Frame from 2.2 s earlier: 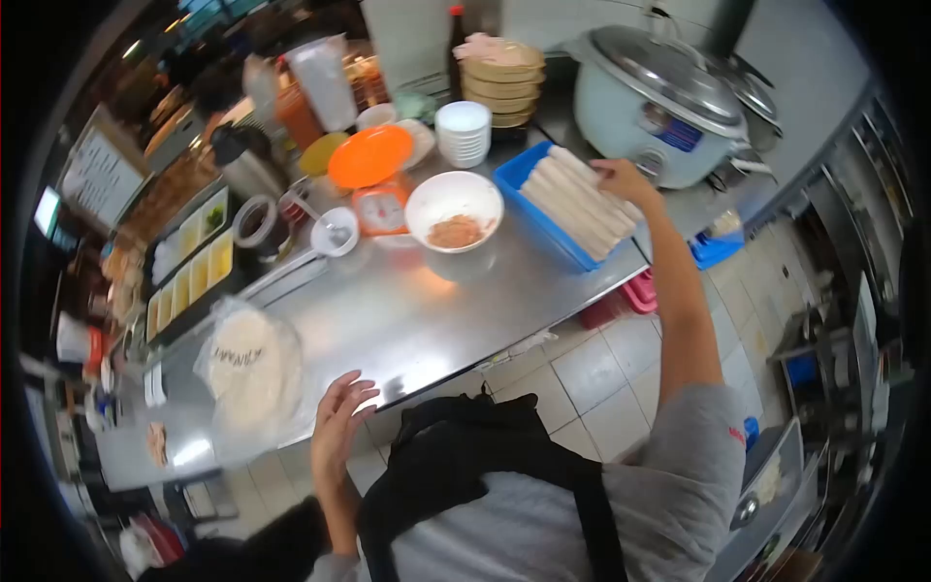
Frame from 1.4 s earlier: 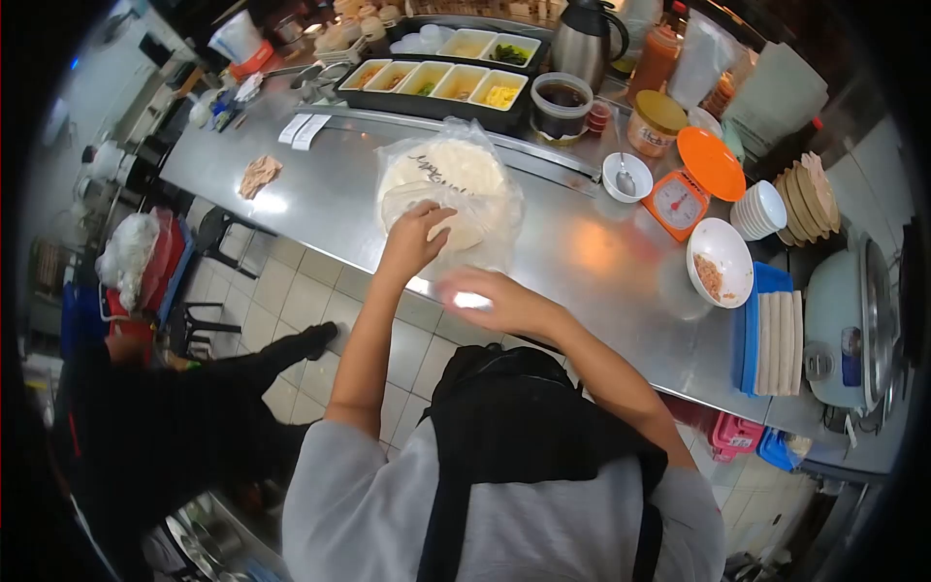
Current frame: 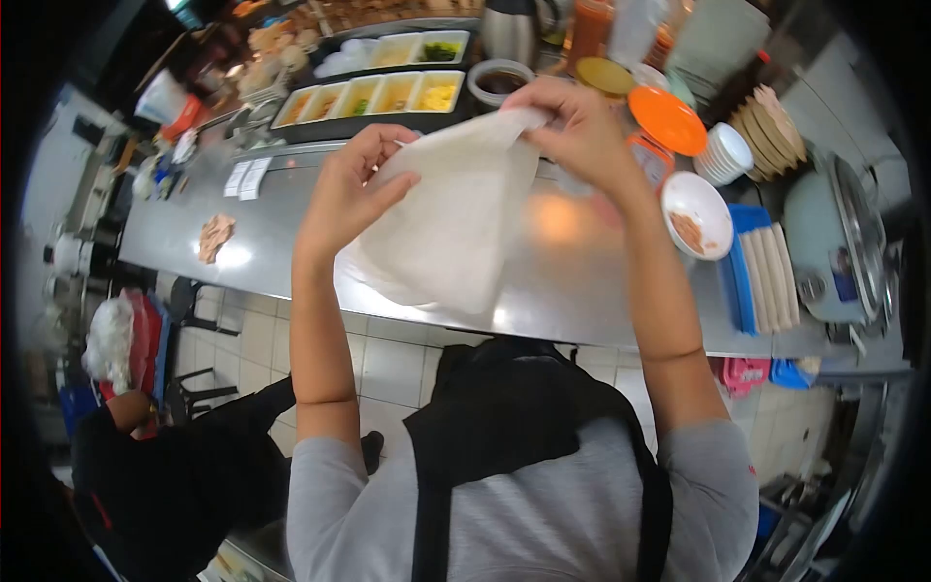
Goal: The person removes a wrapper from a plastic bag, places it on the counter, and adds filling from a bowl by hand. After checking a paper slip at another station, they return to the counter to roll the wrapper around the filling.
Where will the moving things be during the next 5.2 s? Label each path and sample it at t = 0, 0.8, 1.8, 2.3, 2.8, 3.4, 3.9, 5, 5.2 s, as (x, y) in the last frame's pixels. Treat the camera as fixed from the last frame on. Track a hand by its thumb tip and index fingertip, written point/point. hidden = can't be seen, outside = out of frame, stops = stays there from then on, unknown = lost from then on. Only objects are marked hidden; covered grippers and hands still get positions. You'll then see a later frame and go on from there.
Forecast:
round spring roll wrapper: (454, 211) (590, 273) (598, 263) stops
portion of pink meat filling: (687, 230) (687, 230) (687, 230) (681, 229) (685, 242) (683, 243) (735, 170) (665, 123) (665, 123)
left hand: (426, 181)/(420, 145) (538, 281)/(523, 265) (538, 271)/(538, 242) (661, 240)/(647, 240) (680, 223)/(689, 233) (680, 224)/(689, 232) (559, 280)/(558, 268) (487, 293)/(488, 281) (485, 292)/(488, 284)
right hand: (516, 130)/(505, 114) (650, 267)/(652, 256) (645, 287)/(658, 259) (677, 215)/(682, 216) (685, 241)/(693, 249) (691, 254)/(686, 242) (731, 170)/(728, 163) (721, 242)/(709, 228) (714, 255)/(701, 240)

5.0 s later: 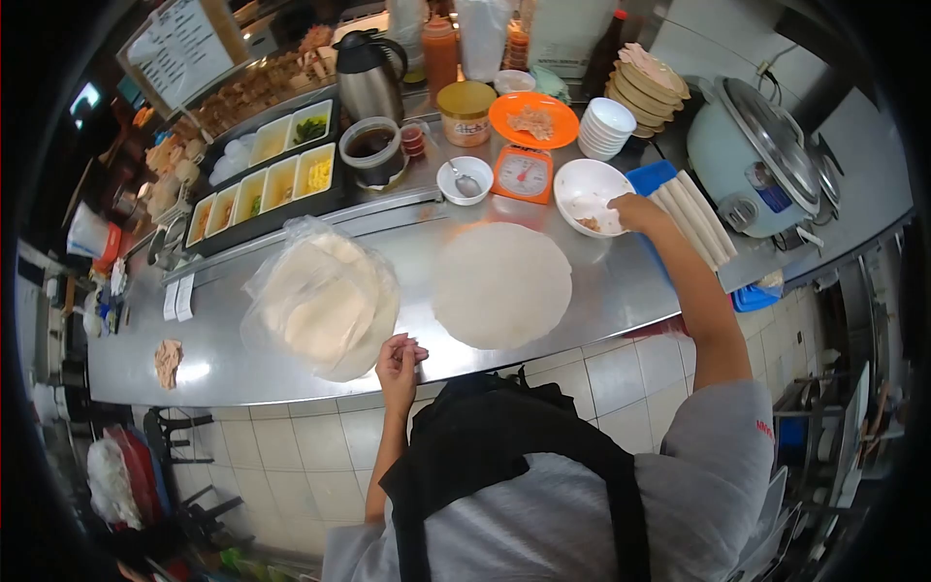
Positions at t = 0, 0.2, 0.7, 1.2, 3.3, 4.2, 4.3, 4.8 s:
right hand: (626, 213)/(610, 204) (622, 229)/(605, 219) (617, 222)/(607, 219) (599, 214)/(593, 206) (538, 116)/(532, 106) (553, 83)/(549, 78) (556, 76)/(551, 71) (594, 197)/(592, 194)

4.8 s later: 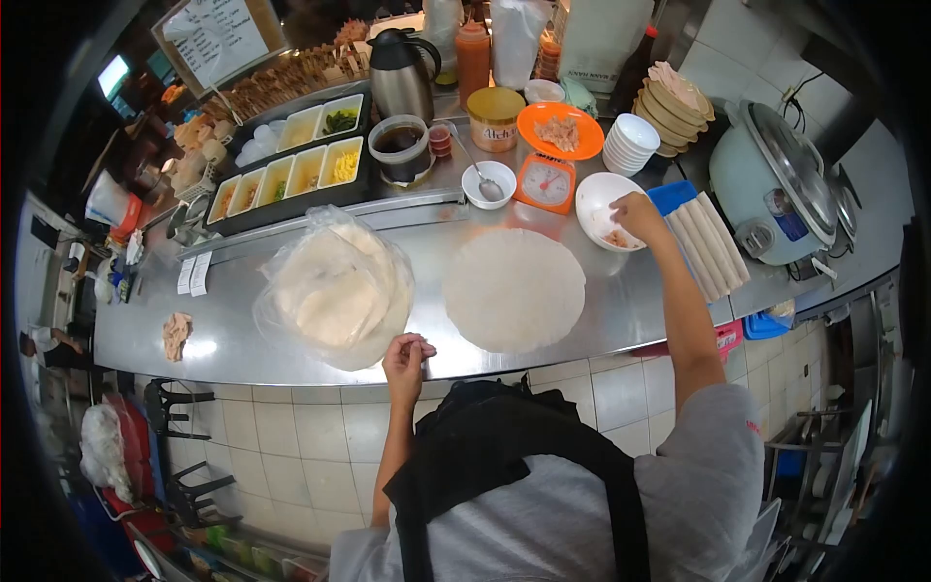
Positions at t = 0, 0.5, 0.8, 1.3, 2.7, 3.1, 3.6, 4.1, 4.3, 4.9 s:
left hand: (416, 343)/(420, 337) (417, 346)/(418, 338) (415, 345)/(417, 339) (418, 341)/(420, 335) (415, 342)/(416, 337) (416, 343)/(417, 338) (424, 386)/(420, 370) (290, 482)/(288, 479) (246, 457)/(244, 453) (132, 428)/(128, 425)
right hand: (614, 211)/(612, 208) (553, 127)/(569, 132) (571, 114)/(572, 110) (577, 100)/(576, 94) (625, 219)/(616, 213) (657, 242)/(633, 226) (646, 194)/(641, 176) (383, 279)/(353, 254) (223, 266)/(197, 259) (134, 237)/(132, 235)

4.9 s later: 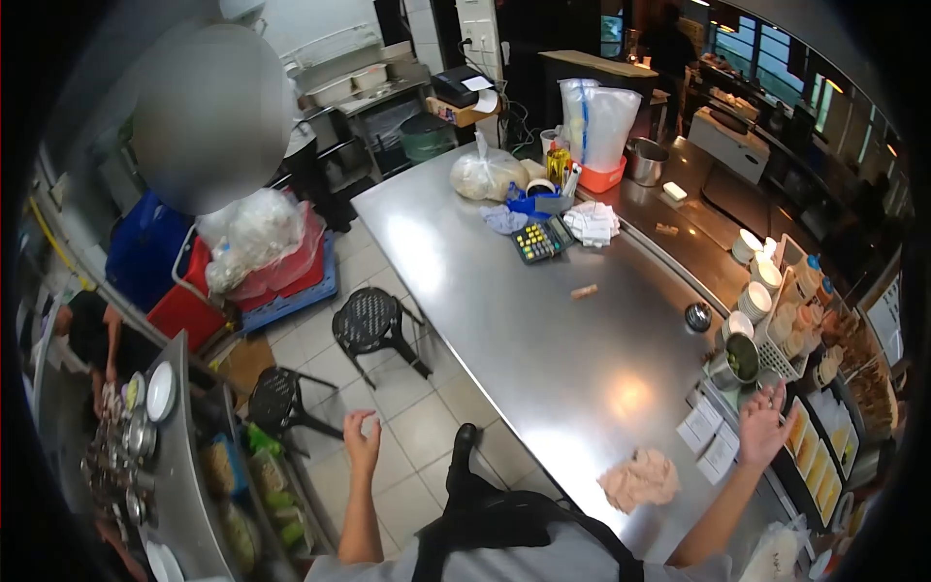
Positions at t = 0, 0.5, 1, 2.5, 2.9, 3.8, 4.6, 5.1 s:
white paper order slip: (476, 83) (476, 83) (475, 79) (756, 461) (761, 452) (749, 469) hidden hidden
white paper order slip: (486, 102) (486, 102) (484, 82) (751, 459) (752, 451) (741, 468) hidden hidden
left hand: (376, 421)/(373, 411) (462, 125)/(461, 109) (478, 88)/(478, 87) (749, 468)/(739, 460) (754, 452)/(749, 451) (727, 488)/(742, 468) unknown
right hand: (795, 403)/(783, 376) (749, 501)/(753, 471) outside (733, 581)/outside (755, 485)/(749, 487) (792, 514)/(779, 516) unknown

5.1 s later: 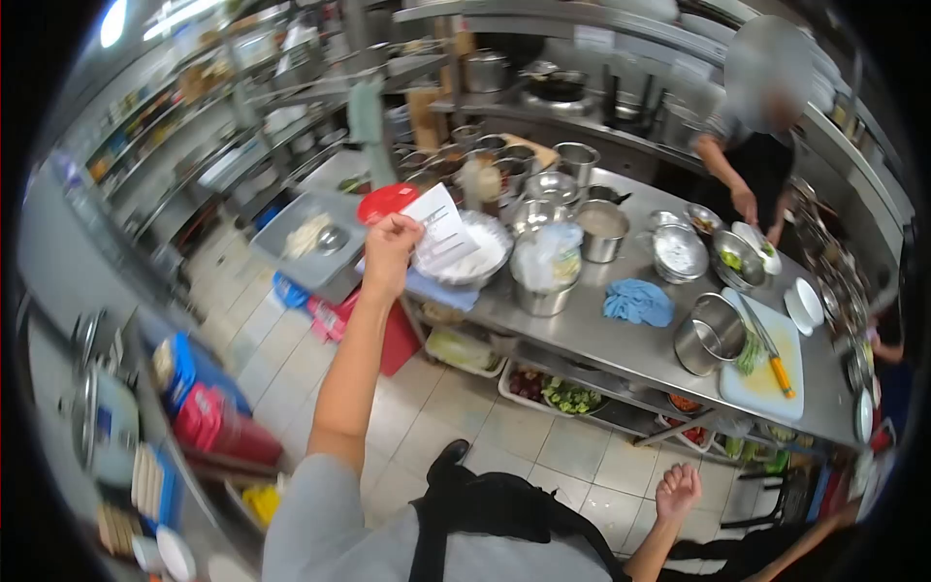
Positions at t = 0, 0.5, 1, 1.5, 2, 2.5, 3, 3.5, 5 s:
portion of pink meat filling: outside outside outside outside outside outside (150, 578) outside outside
white paper order slip: (439, 224) (545, 41) hidden hidden hidden hidden hidden hidden hidden
left hand: (421, 231)/(417, 211) (527, 38)/(532, 32) (663, 68)/(665, 51) outside outside outside outside outside outside
right hand: (697, 468)/(688, 475) outside outside (207, 557)/(208, 562) unknown

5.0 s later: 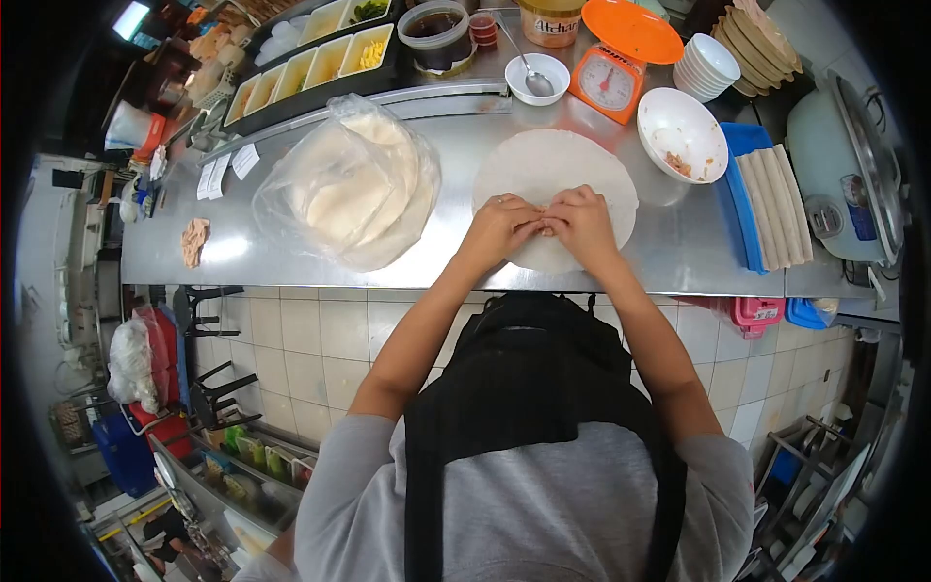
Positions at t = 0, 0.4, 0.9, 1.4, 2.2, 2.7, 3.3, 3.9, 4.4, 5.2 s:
portion of pink meat filling: (545, 223) (558, 218) (580, 225) (548, 219) (535, 216) (541, 218) (565, 218) (577, 218) (573, 220) (566, 219)
left hand: (534, 235)/(543, 208) (545, 238)/(551, 195) (570, 228)/(579, 198) (533, 242)/(536, 187) (520, 225)/(524, 210) (534, 230)/(536, 188) (565, 231)/(571, 188) (585, 230)/(595, 202) (595, 230)/(599, 202) (535, 233)/(540, 186)
right hand: (552, 222)/(549, 208) (572, 223)/(569, 210) (587, 230)/(584, 207) (569, 224)/(570, 208) (538, 229)/(536, 208) (555, 215)/(560, 211) (582, 218)/(583, 214) (607, 238)/(605, 217) (610, 232)/(629, 228) (599, 237)/(598, 212)

